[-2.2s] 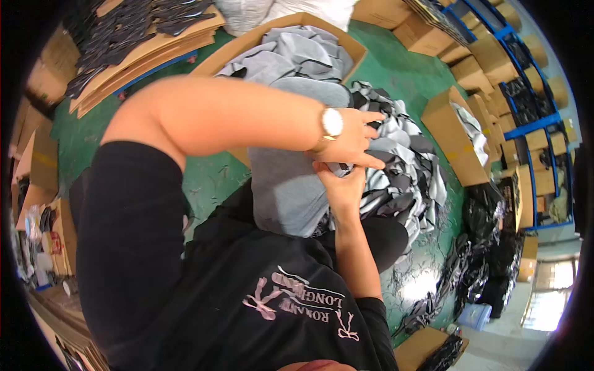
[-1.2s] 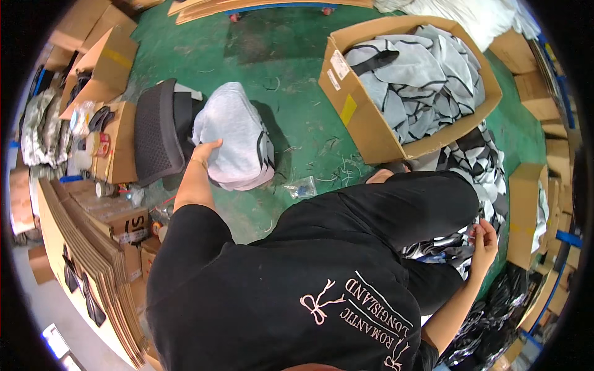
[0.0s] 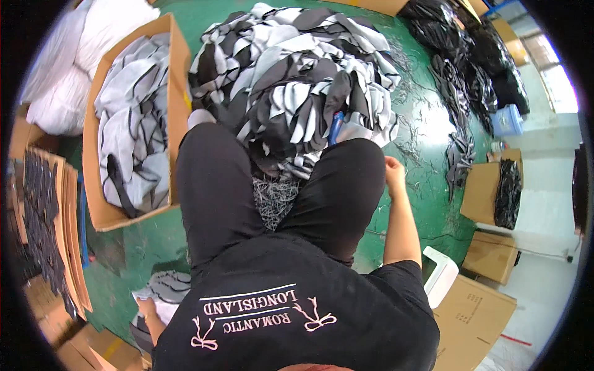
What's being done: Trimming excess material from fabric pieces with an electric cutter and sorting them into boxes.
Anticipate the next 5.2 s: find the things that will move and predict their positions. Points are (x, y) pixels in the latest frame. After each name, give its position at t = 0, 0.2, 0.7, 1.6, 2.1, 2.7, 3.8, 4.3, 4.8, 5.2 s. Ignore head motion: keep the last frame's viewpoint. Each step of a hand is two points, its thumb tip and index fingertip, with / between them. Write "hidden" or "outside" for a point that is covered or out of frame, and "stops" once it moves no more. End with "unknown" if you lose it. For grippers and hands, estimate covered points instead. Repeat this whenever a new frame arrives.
blue electric cutter: (336, 128) (336, 128) (341, 125) (374, 101) (273, 104) (386, 138) (423, 208) (384, 257) (419, 221) (529, 252)
bunch of black and gray fabric pieces: (295, 119) (295, 119) (291, 114) (286, 123) (230, 149) (234, 124) stops
gray fabric piece with black edging: hidden hidden hidden hidden (330, 150) (330, 150) (330, 150) (368, 286) (387, 216) (428, 202)
left hand: (143, 297)/(131, 293) (109, 229)/(106, 222) (317, 103)/(317, 83) (321, 110)/(311, 103) (213, 127)/(194, 121) (325, 126)/(339, 115) (293, 133)/(296, 127) (293, 137)/(297, 133) (304, 140)/(309, 135) (357, 101)/(369, 108)
right hand: (379, 161)/(379, 158) (369, 167)/(370, 163) (328, 148)/(335, 145) (362, 115)/(362, 113) (276, 129)/(264, 120) (370, 158)/(370, 150) (405, 221)/(404, 218) (369, 262)/(369, 266) (395, 235)/(396, 227) (479, 259)/(483, 238)

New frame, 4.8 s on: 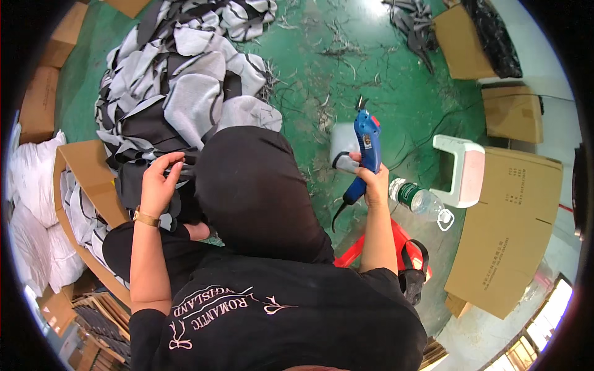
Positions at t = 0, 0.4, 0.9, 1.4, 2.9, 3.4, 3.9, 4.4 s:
blue electric cutter: (368, 150) (517, 361) (77, 282) (147, 207) (204, 218) (200, 223) (192, 227) (165, 204)
gray fabric piece with black edging: (344, 148) (283, 185) (226, 240) (162, 175) (170, 183) (171, 186) (164, 187) (187, 183)
left hand: (179, 165)/(180, 155) (97, 184)/(119, 157) (175, 324)/(188, 301) (143, 233)/(143, 217) (142, 224)/(141, 215) (149, 230)/(147, 222) (146, 243)/(137, 229) (159, 236)/(158, 222)
right hand: (360, 170)/(359, 157) (374, 346)/(371, 312) (151, 326)/(133, 290) (162, 236)/(162, 209) (222, 248)/(219, 229) (214, 250)/(210, 222) (205, 254)/(202, 226) (180, 239)/(179, 204)

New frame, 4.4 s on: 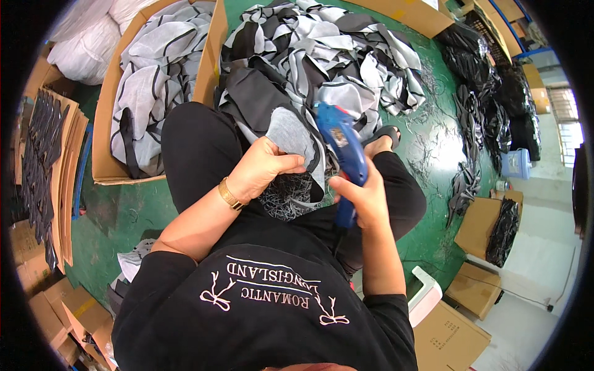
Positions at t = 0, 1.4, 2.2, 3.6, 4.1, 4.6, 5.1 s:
blue electric cutter: (345, 151) (354, 177) (351, 179) (341, 184) (350, 157) (338, 191) (338, 188)
gray fabric piece with black edging: (295, 144) (292, 132) (280, 128) (277, 131) (283, 145) (270, 123) (278, 135)
left hand: (303, 158)/(308, 149) (304, 149)/(304, 135) (286, 123)/(288, 117) (287, 133)/(291, 130) (290, 143)/(293, 141) (281, 131)/(281, 116) (284, 142)/(286, 123)
right hand: (331, 181)/(341, 160) (346, 204)/(348, 185) (344, 207)/(346, 186) (337, 215)/(339, 193) (342, 190)/(342, 172) (334, 218)/(336, 198) (335, 218)/(333, 199)

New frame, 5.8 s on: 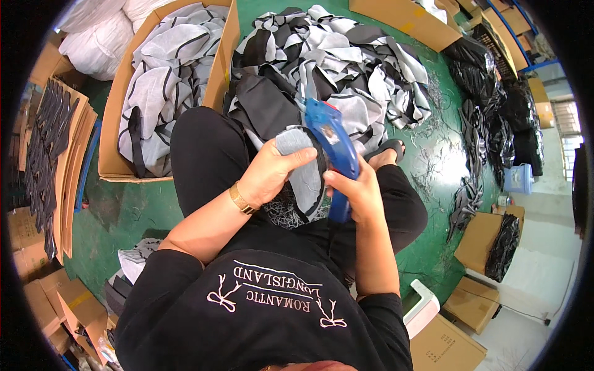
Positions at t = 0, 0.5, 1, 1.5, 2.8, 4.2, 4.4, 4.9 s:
blue electric cutter: (336, 147) (345, 199) (344, 199) (359, 188) (368, 176) (352, 198) (348, 179) (333, 151)
gray fabric piece with black edging: (303, 169) (297, 165) (298, 173) (296, 164) (299, 159) (292, 163) (295, 166) (308, 191)
left hand: (310, 151)/(315, 140) (300, 133)/(310, 124) (306, 146)/(321, 132) (302, 139)/(312, 134) (304, 141)/(314, 133) (288, 174)/(290, 168) (290, 181)/(289, 174) (300, 158)/(310, 160)
right hand: (328, 176)/(334, 157) (347, 229)/(339, 213) (343, 231)/(335, 214) (354, 220)/(346, 204) (358, 208)/(355, 193) (348, 224)/(348, 203) (342, 211)/(342, 190) (323, 186)/(331, 164)

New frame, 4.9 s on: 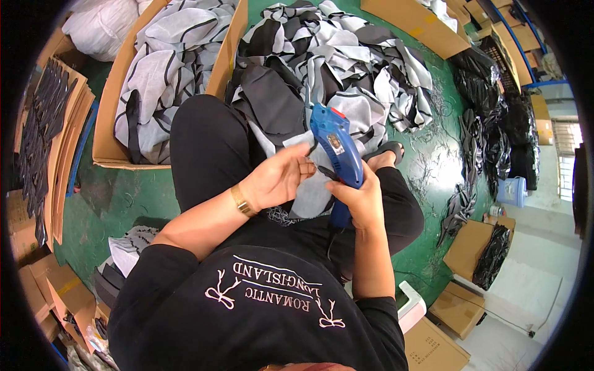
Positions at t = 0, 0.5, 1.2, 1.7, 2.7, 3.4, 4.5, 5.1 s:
blue electric cutter: (340, 151) (358, 162) (360, 194) (364, 177) (370, 172) (352, 207) (347, 150) (355, 193)
gray fabric piece with black edging: (312, 189) (309, 151) (298, 136) (302, 147) (310, 159) (315, 149) (305, 181) (302, 166)
left hand: (307, 155)/(316, 158) (317, 143)/(321, 137) (317, 145)/(316, 130) (314, 155)/(317, 143) (315, 147)/(320, 137) (317, 152)/(327, 137) (314, 150)/(320, 151) (307, 150)/(310, 147)
right hand: (328, 186)/(336, 164) (348, 190)/(355, 173) (351, 220)/(358, 200) (351, 207)/(357, 186) (363, 201)/(358, 189) (351, 239)/(343, 225) (338, 178)/(345, 163) (352, 221)/(354, 199)

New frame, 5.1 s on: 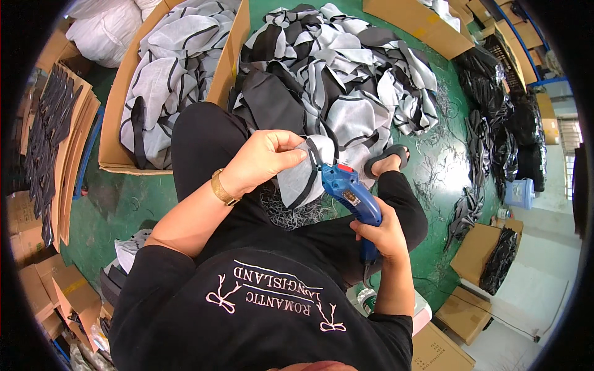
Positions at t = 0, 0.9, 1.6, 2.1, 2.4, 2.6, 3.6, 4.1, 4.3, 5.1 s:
blue electric cutter: (355, 198) (400, 157) (406, 150) (396, 152) (336, 150) (346, 150) (348, 148) (351, 194) (350, 193) (373, 169)
gray fabric piece with black edging: (304, 172) (271, 133) (132, 77) stops
gray fabric piece with black edging: hidden hidden (308, 154) (335, 138) (314, 180) (315, 165) (311, 151) (295, 122) (294, 121) (305, 135)
left hand: (305, 156)/(308, 153) (222, 97)/(224, 94) (316, 140)/(320, 135) (321, 116)/(319, 120) (308, 127)/(325, 140) (317, 149)/(325, 147) (315, 144)/(323, 140) (307, 127)/(309, 120) (307, 127)/(309, 124) (313, 155)/(316, 143)
right hand: (352, 227)/(354, 204) (391, 181)/(387, 168) (398, 171)/(391, 161) (385, 171)/(381, 161) (330, 174)/(334, 159) (332, 180)/(343, 163) (339, 178)/(349, 159) (342, 222)/(348, 203) (341, 222)/(346, 203) (360, 200)/(362, 182)

